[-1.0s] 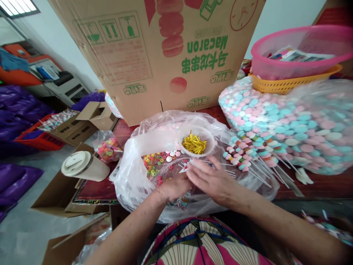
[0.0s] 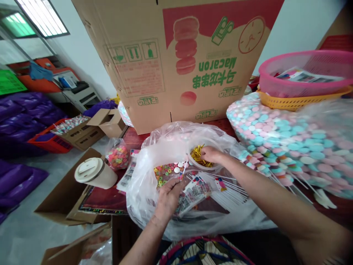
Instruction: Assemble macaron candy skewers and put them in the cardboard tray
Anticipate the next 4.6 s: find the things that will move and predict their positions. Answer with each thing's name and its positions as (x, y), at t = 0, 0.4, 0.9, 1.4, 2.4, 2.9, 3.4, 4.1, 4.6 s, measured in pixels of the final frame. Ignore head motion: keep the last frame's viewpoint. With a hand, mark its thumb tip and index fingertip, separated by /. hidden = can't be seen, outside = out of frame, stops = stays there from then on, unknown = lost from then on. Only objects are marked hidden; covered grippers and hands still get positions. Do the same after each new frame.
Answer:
wrapped macaron candy skewer: (178, 193) (185, 191) (192, 200) (191, 210) (200, 197) outside hidden hidden hidden
clear printed candy wrapper: hidden hidden hidden hidden hidden hidden (196, 202) (210, 198) (220, 197)
gold twist tie: hidden (193, 171) (192, 182) (195, 187) hidden hidden hidden hidden hidden
left hand: (185, 182)/(187, 188) (190, 180)/(191, 185) (194, 185)/(194, 195) (197, 190)/(196, 187) unknown

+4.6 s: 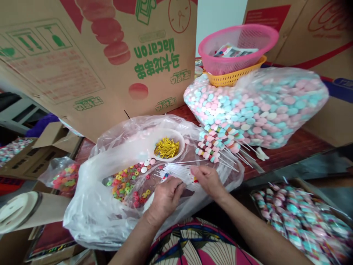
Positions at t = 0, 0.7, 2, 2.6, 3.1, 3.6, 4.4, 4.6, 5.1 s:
pastel macaron candy skewer: hidden (194, 170) (197, 185) (184, 195) (165, 188) (167, 200) (163, 200) (162, 206) (169, 204)
clear printed candy wrapper: (179, 188) (162, 193) (164, 195) (174, 200) (159, 191) (165, 202) (162, 204) (161, 209) (169, 205)
left hand: (183, 185)/(182, 190) (160, 185)/(166, 182) (171, 188)/(170, 195) (197, 210)/(192, 196) (168, 210)/(168, 176) (177, 212)/(179, 203) (165, 185)/(169, 185) (170, 196)/(169, 205) (174, 212)/(171, 216)
right hand: (197, 164)/(204, 178) (223, 171)/(212, 169) (223, 179)/(212, 180) (195, 195)/(193, 197) (194, 180)/(195, 185) (182, 189)/(185, 195) (164, 192)/(170, 197) (167, 191)/(170, 196) (179, 203)/(179, 206)

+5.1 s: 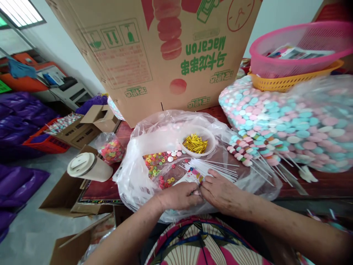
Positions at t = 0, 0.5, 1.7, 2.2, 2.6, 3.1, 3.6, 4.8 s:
pastel macaron candy skewer: (196, 191) (178, 182) (177, 176) (177, 184) (184, 195) (185, 177) (172, 185) (244, 167)
clear printed candy wrapper: (196, 193) (178, 183) (177, 178) (177, 186) (183, 197) (186, 180) (172, 185) (241, 169)
gold twist tie: hidden (194, 149) (181, 157) (177, 165) (187, 174) hidden hidden hidden
left hand: (202, 200)/(198, 202) (184, 178)/(183, 186) (179, 159)/(179, 166) (178, 166)/(180, 176) (189, 179)/(188, 176) (180, 161)/(185, 161) (152, 153)/(185, 166) unknown
right hand: (206, 194)/(204, 197) (195, 155)/(198, 161) (187, 153)/(179, 154) (182, 168)/(175, 150) (185, 179)/(193, 186) (189, 179)/(189, 180) (191, 191)/(188, 187) (241, 177)/(234, 172)

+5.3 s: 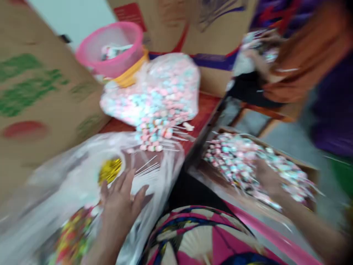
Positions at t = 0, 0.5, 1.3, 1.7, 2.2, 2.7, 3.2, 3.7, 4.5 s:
pastel macaron candy skewer: hidden hidden hidden (137, 158) (129, 163) (127, 198) (123, 206) (119, 214) (124, 216)
clear printed candy wrapper: hidden (128, 229) (109, 228) (116, 215) (94, 238) (106, 236) (109, 228) (118, 227) hidden
left hand: (145, 188)/(139, 173) (124, 215)/(123, 218) (114, 224)/(118, 227) (112, 220)/(120, 222) (82, 243)/(94, 234) (93, 239)/(107, 236) (120, 234)/(115, 211) (137, 234)/(134, 220) unknown

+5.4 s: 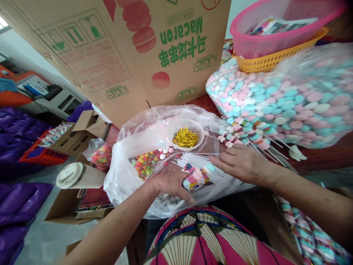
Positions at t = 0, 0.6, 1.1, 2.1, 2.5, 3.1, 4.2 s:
pastel macaron candy skewer: (197, 175) (199, 177) (197, 176) (188, 177) (187, 179) (192, 181) (183, 175)
clear printed candy wrapper: (190, 180) (178, 178) (181, 178) (187, 178) (188, 180) (190, 182) (182, 176)
left hand: (197, 206)/(197, 191) (198, 181)/(199, 164) unknown
right hand: (221, 163)/(208, 161) (212, 178)/(215, 187) (221, 174)/(212, 173) (209, 166)/(216, 174) (214, 172)/(215, 177) (207, 173)/(212, 178) (187, 174)/(189, 172)

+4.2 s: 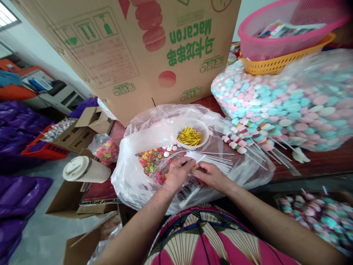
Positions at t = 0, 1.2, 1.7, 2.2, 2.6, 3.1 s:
pastel macaron candy skewer: (189, 171) (181, 183) (189, 178) (169, 177) (178, 172) (175, 186)
clear printed candy wrapper: (188, 172) (180, 186) (189, 180) (169, 179) (178, 175) (175, 189)
gold twist tie: hidden hidden hidden (193, 132) (179, 159) (175, 165)
right hand: (192, 170)/(194, 169) (192, 171)/(182, 170) (191, 169)/(197, 180) (193, 137)/(197, 142) (180, 162)/(188, 170) (178, 172)/(187, 179)

